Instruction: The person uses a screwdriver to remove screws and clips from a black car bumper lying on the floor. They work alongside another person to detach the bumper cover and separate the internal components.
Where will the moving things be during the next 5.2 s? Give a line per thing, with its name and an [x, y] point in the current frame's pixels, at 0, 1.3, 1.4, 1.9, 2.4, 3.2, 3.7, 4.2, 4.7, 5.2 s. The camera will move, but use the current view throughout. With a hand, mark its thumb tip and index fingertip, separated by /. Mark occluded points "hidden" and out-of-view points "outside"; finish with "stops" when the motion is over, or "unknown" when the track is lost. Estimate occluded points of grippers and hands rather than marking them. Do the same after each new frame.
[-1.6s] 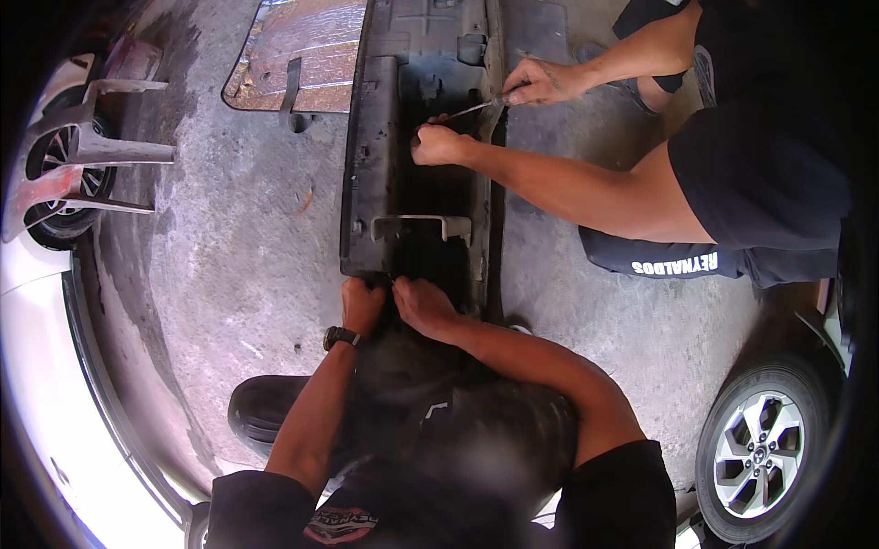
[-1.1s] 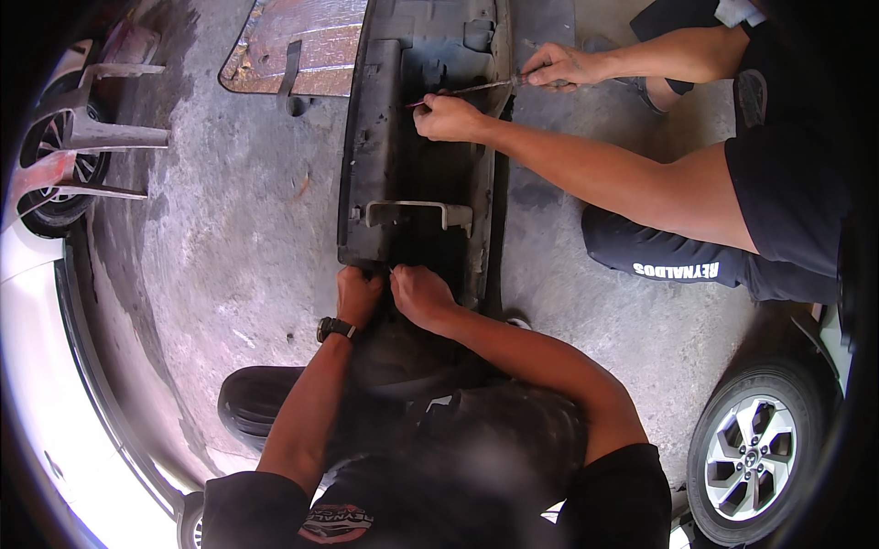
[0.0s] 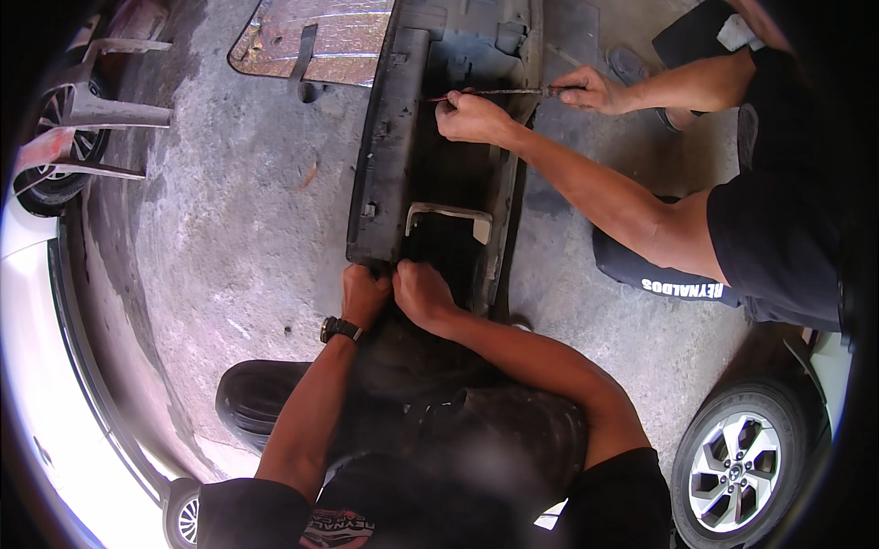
black car bumper: [445, 158] [450, 149] [451, 150] [455, 143] [440, 150] [442, 142] [441, 142] [442, 161] [441, 157] [431, 151]
metal forked clip pry tool: [393, 270] [482, 312] [477, 308] [454, 286] [445, 285] [420, 303] [410, 350] [417, 268] [403, 257] [403, 256]
left hand: [386, 267]/[383, 266] [394, 266]/[389, 257] [394, 266]/[390, 258] [390, 267]/[384, 260] [382, 267]/[371, 272] [381, 266]/[372, 270] [381, 263]/[370, 268] [385, 257]/[376, 258] [388, 255]/[378, 253] [361, 245]/[368, 242]
right hand: [395, 273]/[405, 281] [502, 334]/[494, 323] [501, 323]/[491, 309] [471, 302]/[475, 304] [461, 302]/[466, 299] [437, 318]/[449, 315] [429, 384]/[444, 353] [440, 284]/[445, 281] [411, 271]/[416, 272] [402, 265]/[406, 274]

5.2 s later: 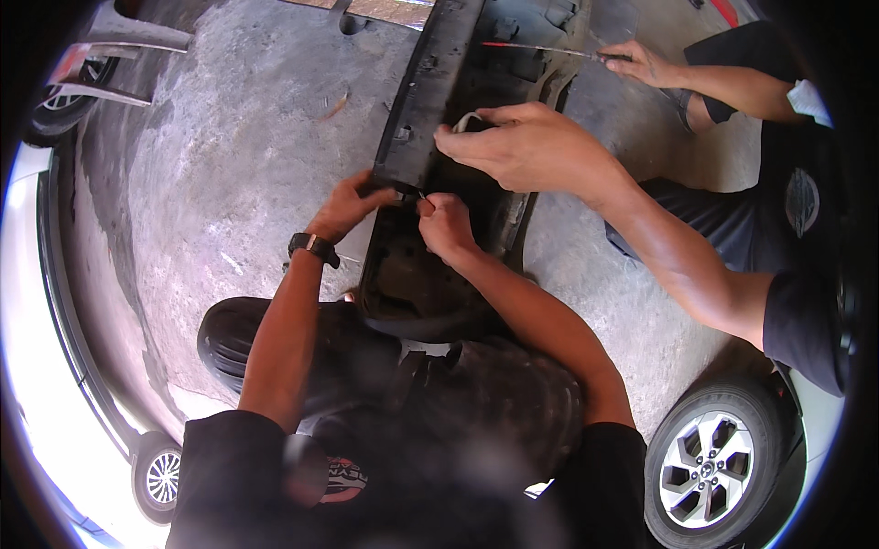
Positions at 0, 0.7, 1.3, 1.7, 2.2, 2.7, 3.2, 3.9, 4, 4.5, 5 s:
black car bumper: [470, 96] [481, 89] [484, 66] [495, 52] [499, 53] [494, 51] [498, 52] [491, 44] [495, 48] [491, 50] [488, 52]
metal forked clip pry tool: [422, 196] hidden hidden [464, 224] [555, 265] [565, 254] [582, 235] [554, 247] [552, 258] [546, 258] [543, 264]
left hand: [386, 176]/[390, 176] [392, 124]/[385, 148] [386, 123]/[385, 148] [387, 124]/[386, 149] [382, 128]/[381, 150] [381, 130]/[377, 156] [382, 127]/[379, 155] [379, 132]/[376, 156] [380, 131]/[377, 156] [377, 129]/[373, 158] [375, 131]/[369, 160]
right hand: [420, 205]/[422, 215] [418, 204]/[413, 221] [415, 195]/[415, 216] [494, 241]/[504, 249] [553, 279]/[552, 290] [549, 280]/[551, 285] [470, 157]/[467, 163] [530, 239]/[531, 238] [543, 265]/[544, 265] [544, 280]/[545, 280] [542, 283]/[543, 283]

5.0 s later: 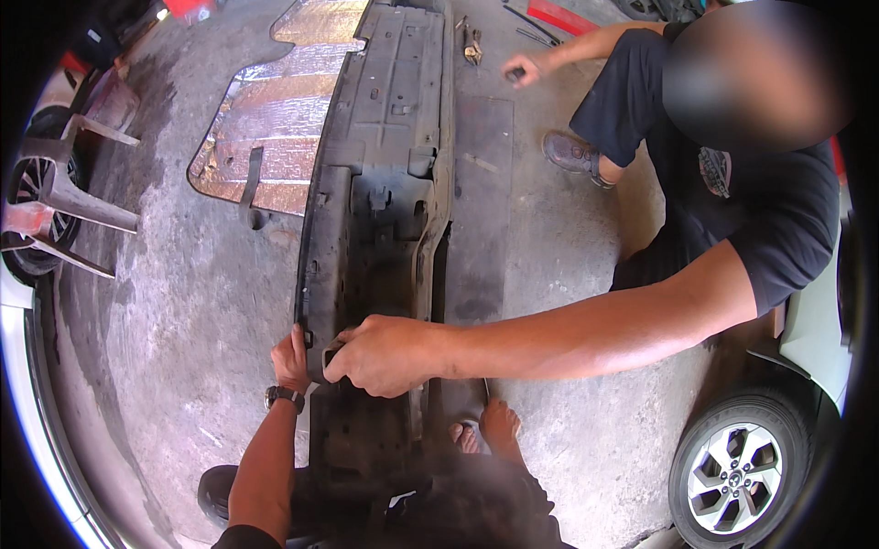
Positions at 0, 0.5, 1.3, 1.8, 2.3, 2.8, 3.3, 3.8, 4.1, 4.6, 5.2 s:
black car bumper: [378, 220] [373, 232] [361, 294] [325, 297] [380, 283] [388, 292] [384, 283] [395, 264] [379, 273] stops
left hand: [296, 324]/[300, 347] [298, 323]/[304, 342] [310, 316]/[318, 333] [318, 313]/[317, 318] [322, 329]/[332, 330] [335, 337]/[333, 333] [332, 331]/[330, 347] [369, 340]/[353, 336] [370, 350]/[363, 347] [354, 343]/[355, 343] [327, 323]/[346, 334]
right hand: [490, 409]/[491, 409] [456, 442]/[465, 431] [322, 479]/[335, 471] [306, 430]/[334, 425] [373, 435]/[391, 434] [492, 419]/[509, 412] [498, 439]/[506, 438] [470, 412]/[479, 420] [446, 387]/[462, 390] [428, 362]/[441, 390] [414, 357]/[423, 390]

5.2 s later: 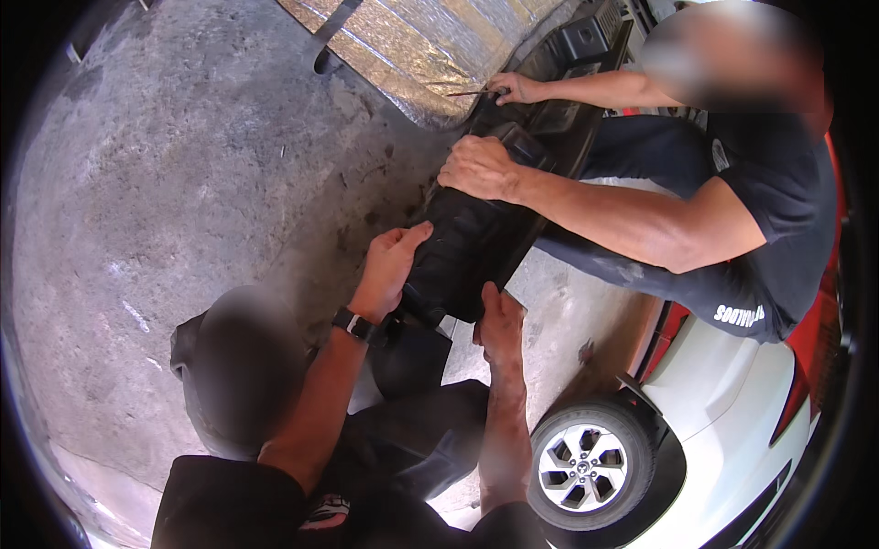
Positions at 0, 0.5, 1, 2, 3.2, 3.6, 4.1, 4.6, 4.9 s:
black car bumper: [494, 213] [470, 237] [477, 227] [485, 206] [488, 172] [488, 179] [505, 179] [494, 188] [478, 190]
left hand: [427, 227]/[427, 242] [400, 235]/[411, 244] [412, 252]/[401, 251] [411, 258]/[412, 275] [412, 256]/[409, 277] [408, 257]/[407, 277] [418, 260]/[403, 274] [398, 242]/[391, 261] [387, 226]/[373, 238]
right hand: [487, 284]/[480, 312] [483, 280]/[476, 306] [476, 274]/[466, 292] [482, 286]/[468, 313] [479, 289]/[461, 289] [474, 290]/[455, 291] [475, 298]/[461, 305] [460, 367]/[457, 369] [400, 373]/[404, 378]

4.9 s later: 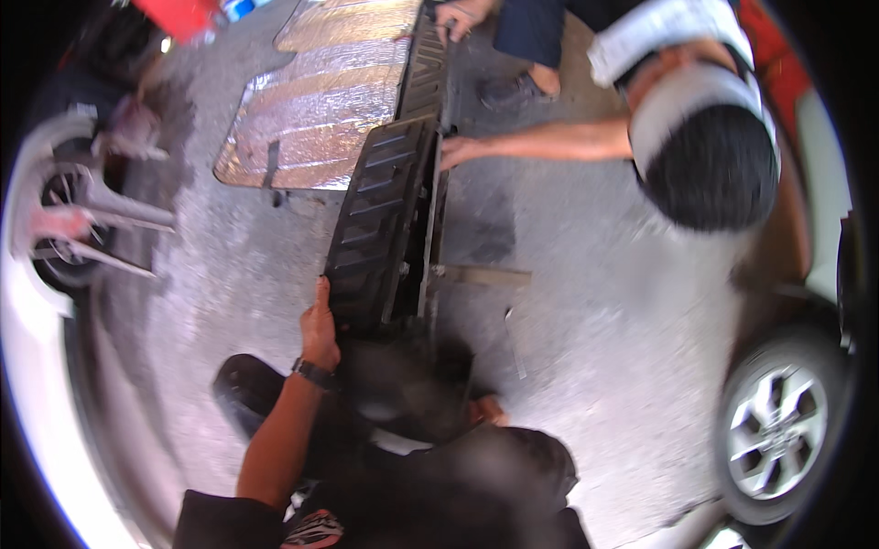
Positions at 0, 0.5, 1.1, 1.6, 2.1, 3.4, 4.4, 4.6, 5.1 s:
black car bumper: [398, 199] [388, 212] [356, 188] [351, 189] [339, 192] [348, 195] [386, 218] [397, 210] [379, 203]
metal forked clip pry tool: [514, 343] [514, 343] [514, 343] [514, 343] [514, 343] [514, 343] [514, 343] [514, 343] [515, 298]
left hand: [319, 279]/[337, 292] [299, 271]/[315, 286] [288, 284]/[297, 292] [283, 289]/[292, 292] [279, 305]/[287, 299] [281, 289]/[297, 296] [316, 281]/[305, 262] [359, 331]/[315, 271] [334, 304]/[317, 295]
right hand: [476, 403]/[484, 407] [459, 402]/[468, 408] [458, 402]/[466, 409] [458, 401]/[466, 409] [457, 402]/[466, 410] [459, 401]/[466, 409] [517, 374]/[520, 367] [523, 370]/[522, 367] [517, 324]/[515, 328]

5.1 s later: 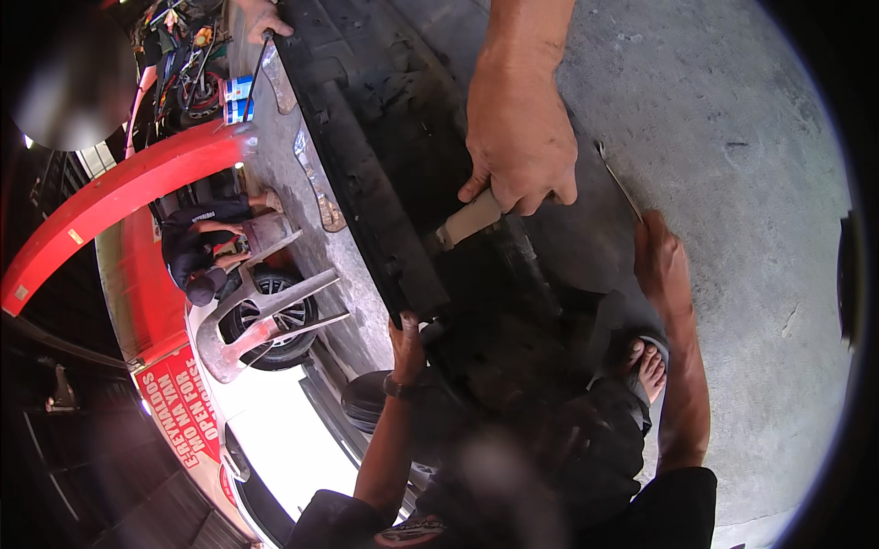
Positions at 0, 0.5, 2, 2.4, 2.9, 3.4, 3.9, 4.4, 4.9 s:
black car bumper: [405, 185] [417, 164] [438, 160] [414, 172] [413, 181] [413, 189] [405, 171] [410, 169] [403, 179]
metal forked clip pry tool: [622, 188] [660, 196] [410, 169] [373, 131] [370, 129] [370, 135] [393, 231] [424, 352] [430, 348]
left hand: [407, 312]/[411, 297] [418, 292]/[440, 272] [435, 279]/[458, 271] [402, 214]/[416, 216] [401, 216]/[418, 221] [403, 217]/[420, 222] [403, 214]/[424, 213] [413, 233]/[438, 228] [413, 238]/[437, 245]
right hand: [642, 227]/[643, 231] [679, 245]/[664, 265] [483, 165]/[496, 170] [406, 122]/[417, 116] [398, 116]/[408, 128] [396, 120]/[402, 132] [436, 202]/[464, 216] [477, 368]/[486, 376] [480, 357]/[489, 369]

